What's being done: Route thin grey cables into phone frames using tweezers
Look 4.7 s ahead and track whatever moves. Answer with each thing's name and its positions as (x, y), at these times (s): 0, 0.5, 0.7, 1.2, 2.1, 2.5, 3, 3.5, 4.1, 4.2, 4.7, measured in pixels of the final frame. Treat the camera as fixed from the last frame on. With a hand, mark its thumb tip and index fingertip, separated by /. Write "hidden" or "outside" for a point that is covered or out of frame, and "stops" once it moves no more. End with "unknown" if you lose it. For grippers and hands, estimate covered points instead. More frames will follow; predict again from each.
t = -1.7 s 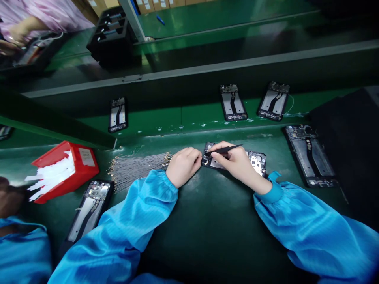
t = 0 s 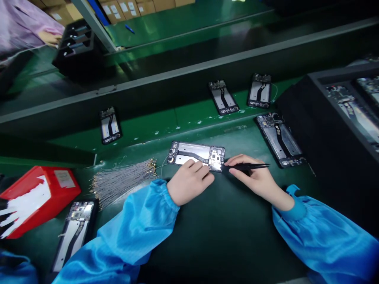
black tweezers: (248, 166) (249, 164) (248, 162) (245, 163) (244, 166) (244, 166) (240, 177) hidden hidden hidden (209, 145)
black and silver phone frame: (197, 156) (197, 156) (197, 156) (196, 156) (196, 156) (196, 155) (196, 155) (195, 156) (187, 153) stops
black and silver phone frame: (223, 97) (223, 97) (223, 97) (223, 97) (223, 97) (223, 97) (223, 97) (257, 87) (229, 107) (229, 120) (241, 130)
thin grey cable: (162, 166) (169, 170) (197, 179) (198, 168) (197, 167) (197, 168) (197, 168) hidden hidden hidden hidden
left hand: (207, 175)/(205, 177) (166, 163)/(170, 165) (189, 169)/(188, 172) (210, 170)/(211, 171) (213, 172)/(213, 172) (213, 172)/(213, 172) (213, 172)/(212, 173) (209, 167)/(213, 168) (206, 161)/(204, 162) (206, 160)/(204, 162) (205, 155)/(204, 157)
right hand: (231, 170)/(230, 167) (232, 167)/(230, 166) (232, 166)/(229, 164) (230, 169)/(232, 165) (229, 171)/(227, 167) (229, 171)/(228, 167) (227, 176)/(224, 176) (241, 110)/(237, 108) (228, 115)/(241, 108) (227, 130)/(241, 122) (213, 155)/(206, 142)

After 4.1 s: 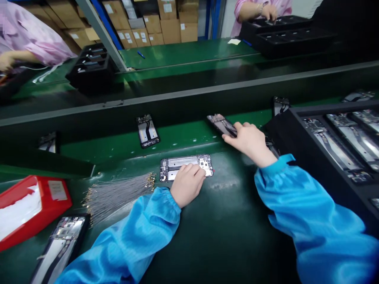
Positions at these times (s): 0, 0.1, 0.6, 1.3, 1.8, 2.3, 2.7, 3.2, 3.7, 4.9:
black tweezers: hidden hidden (208, 162) (208, 161) (207, 159) hidden hidden hidden hidden (192, 163)
black and silver phone frame: (226, 128) (226, 140) (237, 149) stops
left hand: (204, 177)/(202, 178) (204, 176)/(202, 177) (203, 171)/(202, 173) (203, 180)/(208, 178) (197, 180)/(204, 179) (194, 179)/(202, 177) (193, 179)/(202, 178) (194, 179)/(201, 178) (195, 180)/(198, 182) (191, 176)/(193, 181)
right hand: (225, 134)/(236, 129) (225, 148)/(236, 142) (211, 171)/(205, 158) (210, 171)/(205, 158) (210, 171)/(205, 160) (207, 172)/(205, 159) (207, 172)/(206, 160) (204, 173)/(204, 159) (202, 173)/(201, 159) (200, 173)/(197, 164)

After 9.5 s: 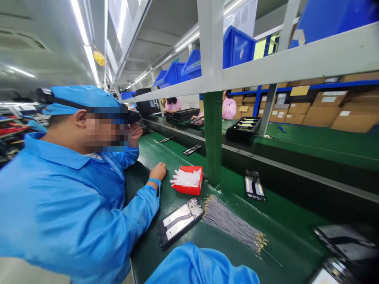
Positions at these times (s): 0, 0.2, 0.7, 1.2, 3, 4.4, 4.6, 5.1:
black and silver phone frame: (255, 185) (255, 185) (255, 185) (255, 185) (255, 185) (315, 216) (371, 270) outside

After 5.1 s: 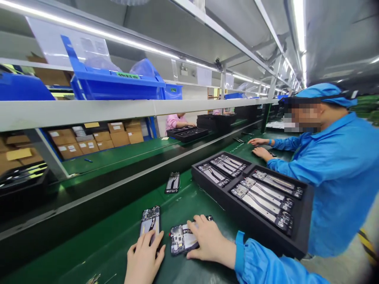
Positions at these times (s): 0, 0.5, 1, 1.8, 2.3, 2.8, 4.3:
black tweezers: hidden hidden hidden hidden hidden (164, 258) (163, 246)
black and silver phone frame: (191, 236) (193, 239) (211, 245) (234, 161) hidden hidden hidden
black and silver phone frame: (150, 227) (148, 229) (149, 229) (161, 234) (161, 234) (169, 238) (162, 234)
thin grey cable: hidden hidden hidden hidden hidden (141, 279) (150, 265)
right hand: (188, 263)/(189, 226) (200, 258)/(192, 227) (226, 267)/(207, 220) (234, 160)/(237, 159) (180, 208)/(181, 201) (159, 264)/(168, 256) (156, 254)/(148, 256)

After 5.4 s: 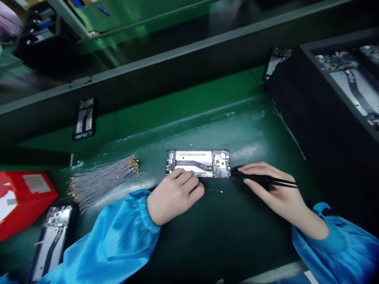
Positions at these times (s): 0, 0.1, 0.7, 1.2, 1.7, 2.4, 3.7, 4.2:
black tweezers: (265, 180) (265, 180) (260, 178) (260, 175) (259, 176) (263, 175) (221, 162) (221, 163)
thin grey cable: (207, 189) (208, 191) (209, 177) (206, 177) (205, 176) (205, 178) hidden hidden
left hand: (197, 187)/(198, 187) (201, 188)/(200, 190) (212, 179)/(220, 178) (216, 179)/(218, 180) (216, 179)/(219, 180) (216, 180)/(215, 181) (217, 184)/(221, 183) (207, 182)/(216, 181)
right hand: (246, 181)/(241, 173) (246, 182)/(242, 174) (240, 180)/(240, 177) (241, 180)/(240, 174) (241, 180)/(238, 175) (246, 172)/(235, 172) (226, 176)/(211, 151) (223, 176)/(212, 150)

